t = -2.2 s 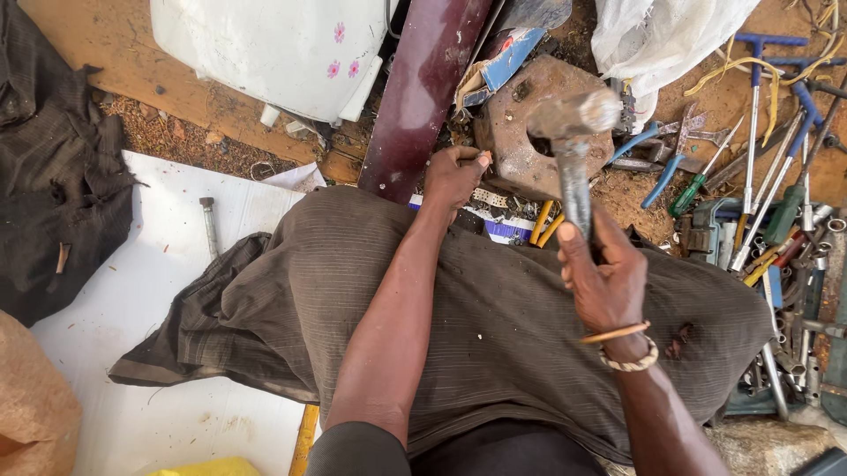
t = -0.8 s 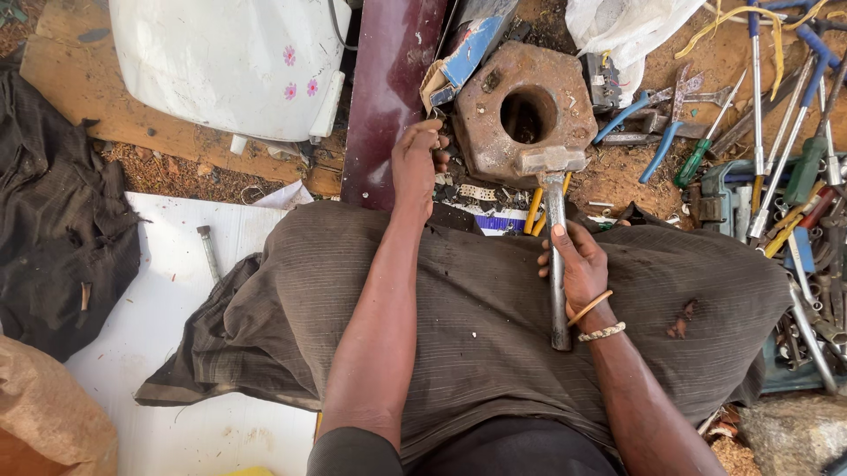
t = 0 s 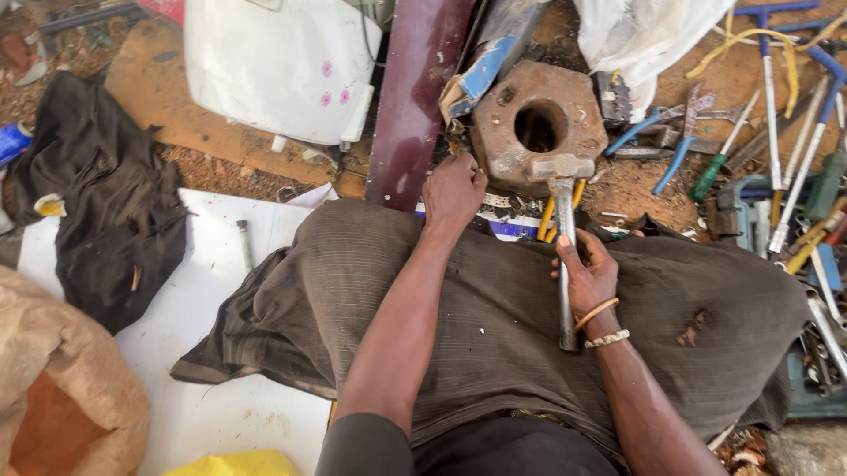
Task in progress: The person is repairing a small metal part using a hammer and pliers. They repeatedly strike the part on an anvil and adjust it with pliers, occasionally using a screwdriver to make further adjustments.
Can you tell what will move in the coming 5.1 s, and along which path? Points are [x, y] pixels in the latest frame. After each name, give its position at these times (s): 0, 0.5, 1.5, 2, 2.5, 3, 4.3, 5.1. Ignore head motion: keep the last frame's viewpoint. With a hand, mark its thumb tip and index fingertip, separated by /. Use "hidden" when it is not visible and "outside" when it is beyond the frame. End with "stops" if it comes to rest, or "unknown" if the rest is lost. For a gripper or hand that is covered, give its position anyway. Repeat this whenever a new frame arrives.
steel-handled hammer: [565, 227] [583, 217] [573, 235] [573, 235] [573, 235] [573, 235] [533, 161] [553, 131]
small metal part: hidden hidden [623, 300] [617, 305] [606, 303] [561, 252] [497, 137] [501, 134]
left hand: [475, 176]/[467, 171] outside [623, 331]/[615, 283] [609, 324]/[608, 287] [591, 316]/[599, 287] [555, 260]/[556, 225] [506, 152]/[498, 128] [508, 152]/[501, 128]
right hand: [563, 239]/[567, 230] [586, 211]/[607, 193] [633, 324]/[638, 287] [620, 326]/[632, 294] [611, 328]/[626, 288] [598, 280]/[613, 243] [532, 190]/[565, 153] [546, 184]/[583, 147]

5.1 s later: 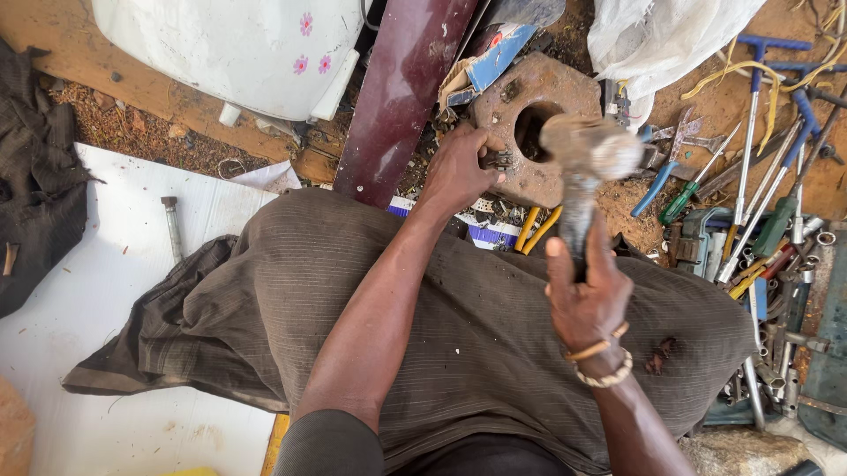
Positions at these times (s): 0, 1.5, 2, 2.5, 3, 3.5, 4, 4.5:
steel-handled hammer: [580, 201] [545, 203] [548, 196] [568, 244] [543, 216] stops
small metal part: [496, 159] [496, 163] [497, 162] [500, 159] [550, 211] [496, 160] [480, 158] hidden
small grey metal fragment: hidden hidden hidden hidden hidden [555, 211] [547, 244] outside
left hand: [502, 180]/[497, 151] [499, 179]/[495, 157] [500, 175]/[495, 153] [502, 177]/[497, 144] [550, 234]/[559, 194] [514, 165]/[520, 162] [484, 159]/[497, 144] [413, 168]/[400, 157]
right hand: [549, 240]/[591, 202] [537, 238]/[567, 198] [541, 233]/[571, 183] [564, 250]/[561, 227] [563, 231]/[568, 197] [563, 235]/[563, 192] [578, 254]/[555, 226] outside

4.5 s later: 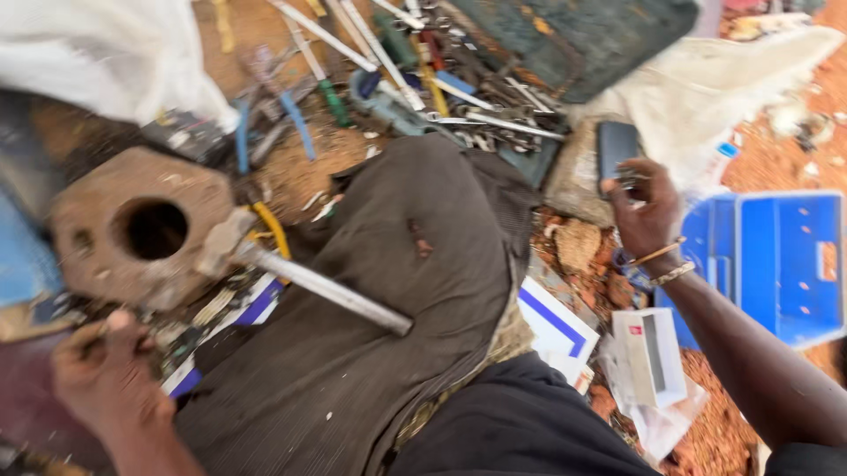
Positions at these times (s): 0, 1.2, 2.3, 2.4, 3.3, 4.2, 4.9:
steel-handled hammer: [302, 278] [302, 278] [302, 278] [302, 278] [284, 249] [197, 239] [183, 250]
small metal part: hidden [226, 268] [200, 263] [201, 264] [149, 254] stops
left hand: [128, 321]/[109, 329] [235, 284]/[206, 261] [202, 278]/[183, 247] [205, 277]/[186, 247] [162, 259]/[137, 248] stops
right hand: [608, 182]/[628, 167] [245, 261]/[236, 249] [218, 260]/[216, 252] [217, 255]/[214, 249] [261, 239]/[255, 231] [204, 264]/[207, 203] [206, 272]/[183, 219]

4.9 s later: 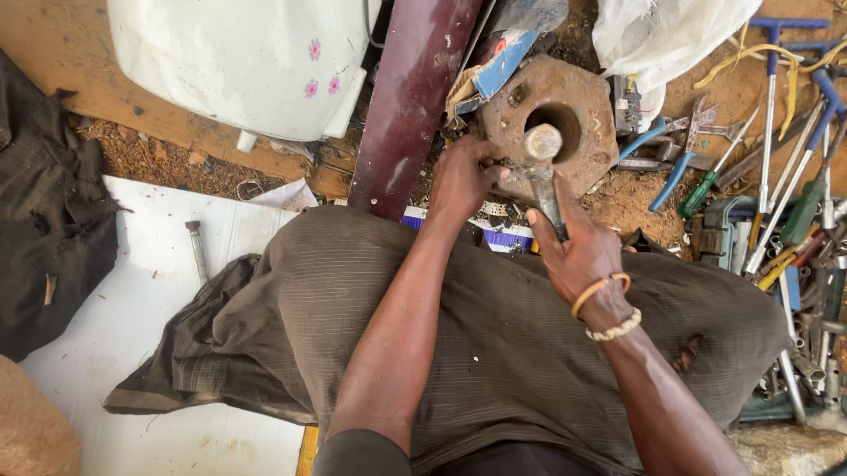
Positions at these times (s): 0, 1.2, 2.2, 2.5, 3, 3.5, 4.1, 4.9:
steel-handled hammer: [547, 198] [583, 197] [539, 291] [551, 279] stops
small metal part: [500, 164] [499, 164] [506, 165] [515, 158] [519, 147] [508, 158] [519, 156] [514, 151]
green-handled screwdriver: [715, 171] [715, 171] [715, 171] [715, 171] [722, 159] [768, 151] [604, 135] [589, 94]
left hand: [505, 172]/[503, 152] [506, 176]/[504, 158] [509, 177]/[504, 157] [518, 172]/[514, 149] [522, 161]/[516, 140] [515, 172]/[512, 146] [506, 166]/[527, 140] [511, 161]/[517, 137]
right hand: [532, 222]/[563, 180] [558, 214]/[597, 168] [539, 272]/[545, 257] [691, 199]/[690, 198] [675, 191]/[689, 175] [789, 169]/[809, 173] [633, 136]/[670, 121] [630, 53]/[629, 81]

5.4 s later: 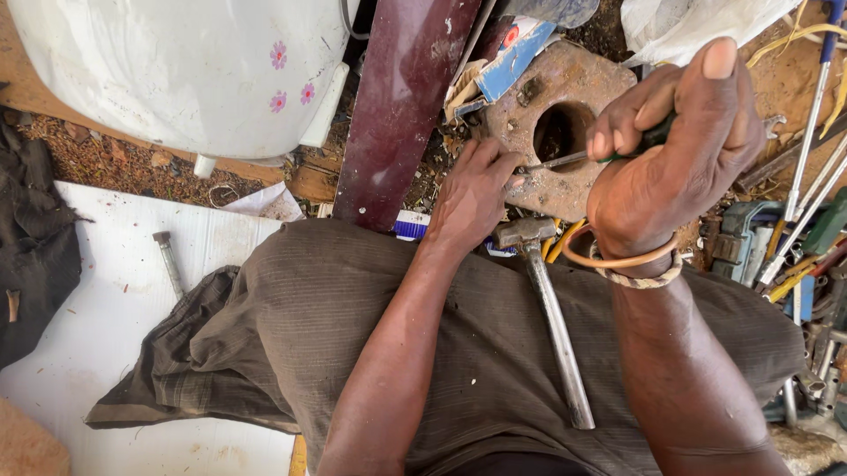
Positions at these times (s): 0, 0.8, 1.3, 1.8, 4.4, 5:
small metal part: [520, 172] [528, 174] [526, 179] [532, 196] hidden hidden
green-handled screwdriver: [596, 153] [612, 151] [672, 189] [642, 248] [617, 243] [617, 243]
left hand: [500, 183]/[520, 156] [519, 188]/[526, 161] [523, 191]/[522, 168] [518, 203]/[535, 182] unknown
right hand: [737, 77]/[658, 146] [768, 80]/[696, 124] [824, 183]/[747, 213] [623, 240]/[644, 261] outside [744, 202]/[745, 178]

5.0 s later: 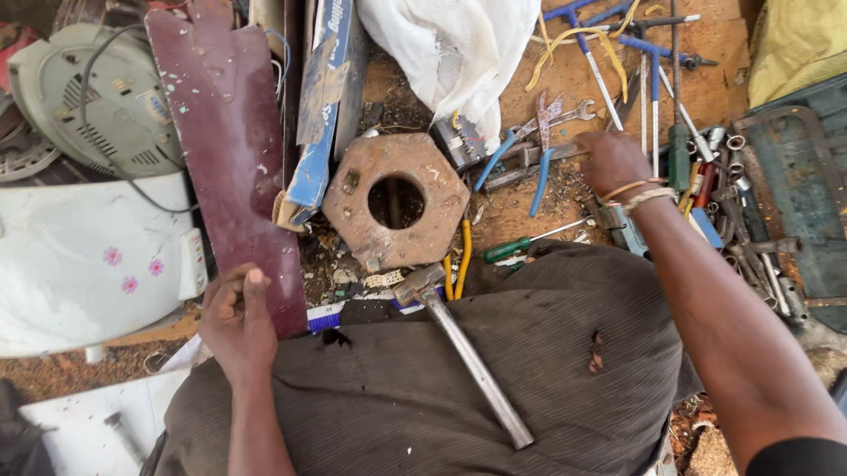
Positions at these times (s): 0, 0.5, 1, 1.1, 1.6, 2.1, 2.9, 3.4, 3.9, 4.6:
flat steel chisel: [511, 176] [511, 176] [555, 170] [554, 170] [533, 210] [455, 223] [387, 230] [368, 236] [378, 226] [455, 232]
blue-handled pliers: [532, 140] [532, 140] [538, 146] [541, 142] [530, 122] stops
left hand: [256, 274]/[262, 282] [267, 256]/[266, 265] [267, 265]/[267, 273] [269, 265]/[268, 272] [286, 270]/[284, 276] [367, 288]/[356, 251] [358, 265]/[353, 248] [361, 256]/[356, 236] stops
right hand: [585, 164]/[577, 145] [556, 159]/[557, 142] [552, 138]/[552, 119] [555, 145]/[549, 131] [532, 185]/[520, 178] [447, 240]/[454, 214] [386, 244]/[394, 197] [367, 246]/[361, 204] [379, 234]/[378, 196] [451, 236]/[463, 212]

